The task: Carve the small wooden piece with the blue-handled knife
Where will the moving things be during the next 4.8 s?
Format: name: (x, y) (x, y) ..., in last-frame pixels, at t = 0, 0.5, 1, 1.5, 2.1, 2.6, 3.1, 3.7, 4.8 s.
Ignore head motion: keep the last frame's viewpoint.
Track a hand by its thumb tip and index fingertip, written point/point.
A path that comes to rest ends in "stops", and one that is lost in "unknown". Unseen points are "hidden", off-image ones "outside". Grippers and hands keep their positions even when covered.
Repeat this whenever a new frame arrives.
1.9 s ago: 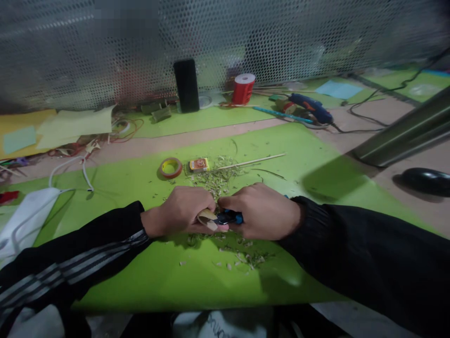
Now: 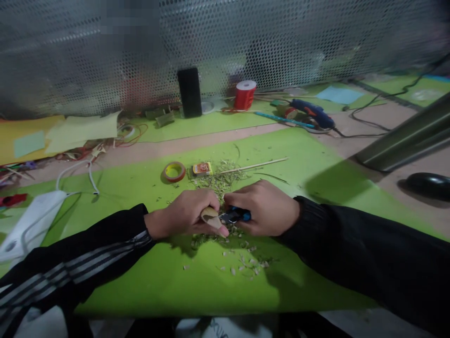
small hollow wooden piece: (210, 217) (208, 204) (208, 201) (211, 203) (214, 210) (216, 215) stops
blue-handled utility knife: (238, 215) (245, 205) (243, 198) (233, 199) (228, 209) (232, 214) (235, 212) stops
left hand: (230, 239)/(213, 215) (221, 218)/(215, 200) (221, 216)/(220, 198) (222, 216)/(220, 196) (225, 224)/(221, 203) (230, 233)/(221, 207) (229, 231)/(220, 204) (229, 237)/(214, 217) (228, 236)/(222, 209)
right hand: (231, 217)/(229, 212) (223, 217)/(229, 203) (231, 206)/(226, 200) (227, 204)/(229, 203) (226, 210)/(230, 212) (228, 214)/(237, 214) (227, 211)/(239, 212) (226, 213)/(240, 213) (226, 216)/(239, 214)

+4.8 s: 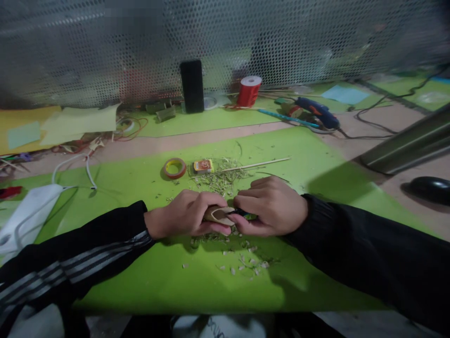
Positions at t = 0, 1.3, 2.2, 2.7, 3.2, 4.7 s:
small hollow wooden piece: (217, 216) (216, 216) (216, 225) (215, 222) (208, 196) (212, 195)
blue-handled utility knife: (240, 212) (233, 213) (238, 220) (242, 220) (238, 205) (233, 200)
left hand: (231, 237)/(225, 208) (230, 233)/(222, 207) (230, 245)/(220, 222) (230, 241)/(217, 220) (209, 197)/(222, 186) (230, 206)/(217, 185)
right hand: (229, 215)/(242, 214) (228, 213)/(240, 214) (225, 226)/(237, 222) (225, 225)/(241, 219) (231, 207)/(231, 207) (227, 203)/(233, 199)

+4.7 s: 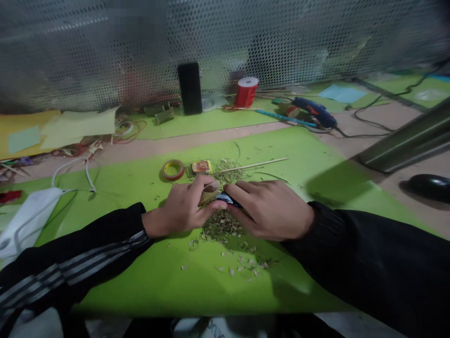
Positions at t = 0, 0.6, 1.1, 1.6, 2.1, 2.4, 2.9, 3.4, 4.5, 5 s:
blue-handled utility knife: (231, 201) (228, 195) (234, 194) (231, 201) (228, 196) (226, 193) (227, 193) (227, 194) (234, 192) (233, 195)
left hand: (227, 207)/(215, 186) (224, 199)/(214, 184) (227, 204)/(213, 184) (224, 209)/(218, 186) (225, 202)/(214, 187) (225, 199)/(212, 187) (225, 199)/(213, 186) (225, 203)/(219, 189) (215, 219)/(214, 178) (216, 219)/(214, 179)
right hand: (225, 204)/(231, 199) (224, 198)/(231, 193) (230, 196)/(232, 191) (226, 204)/(229, 199) (224, 199)/(231, 192) (223, 198)/(229, 189) (225, 197)/(231, 190) (225, 198)/(230, 191) (229, 195)/(233, 190) (226, 199)/(229, 192)

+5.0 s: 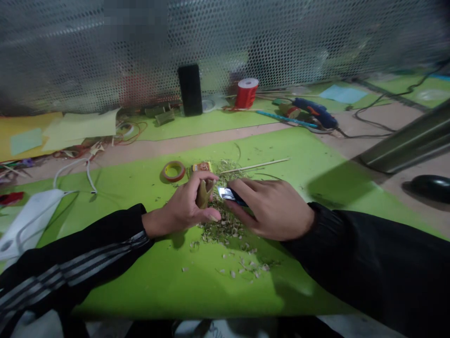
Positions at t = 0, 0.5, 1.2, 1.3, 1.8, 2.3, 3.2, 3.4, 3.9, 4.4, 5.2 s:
small hollow wooden piece: (204, 193) (205, 198) (206, 196) (206, 196) (207, 197) (206, 195) (205, 194) (202, 188) (210, 193) (217, 212) (221, 211)
blue-handled utility knife: (234, 196) (225, 203) (227, 200) (226, 200) (224, 200) (225, 198) (229, 187) (247, 174) (239, 183) (245, 209) (245, 212)
left hand: (217, 221)/(215, 180) (226, 223)/(212, 187) (226, 213)/(211, 185) (227, 215)/(211, 184) (227, 212)/(211, 183) (228, 209)/(211, 183) (227, 204)/(210, 186) (213, 192)/(210, 185) (218, 200)/(213, 187) (221, 215)/(224, 210) (223, 213)/(225, 208)
right hand: (227, 201)/(230, 194) (221, 209)/(219, 196) (222, 204)/(223, 194) (222, 207)/(223, 196) (222, 206)/(224, 198) (224, 205)/(225, 196) (228, 191)/(235, 188) (237, 178)/(245, 169) (236, 181)/(236, 190) (227, 238)/(245, 212) (221, 225)/(241, 210)

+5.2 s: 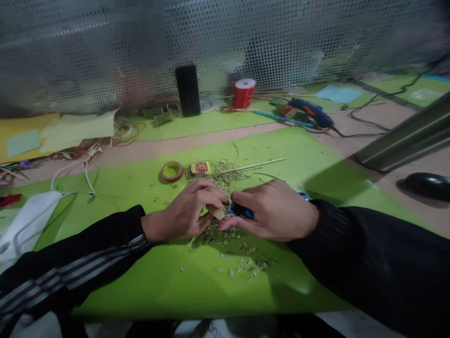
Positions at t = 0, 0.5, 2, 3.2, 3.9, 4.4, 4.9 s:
small hollow wooden piece: (217, 210) (217, 211) (207, 190) (214, 203) (215, 204) (215, 204) (219, 204)
blue-handled utility knife: (242, 211) (241, 211) (242, 198) (240, 202) stops
left hand: (219, 213)/(222, 208) (220, 214)/(221, 208) (211, 199)/(219, 188) (215, 207)/(218, 199) (215, 206)/(216, 199) (214, 205)/(217, 199) (223, 210)/(223, 202)
right hand: (217, 224)/(238, 209) (219, 225)/(236, 206) (231, 200)/(241, 199) (216, 213)/(235, 205) (219, 212)/(241, 211) (220, 212)/(237, 203) (222, 212)/(239, 205)

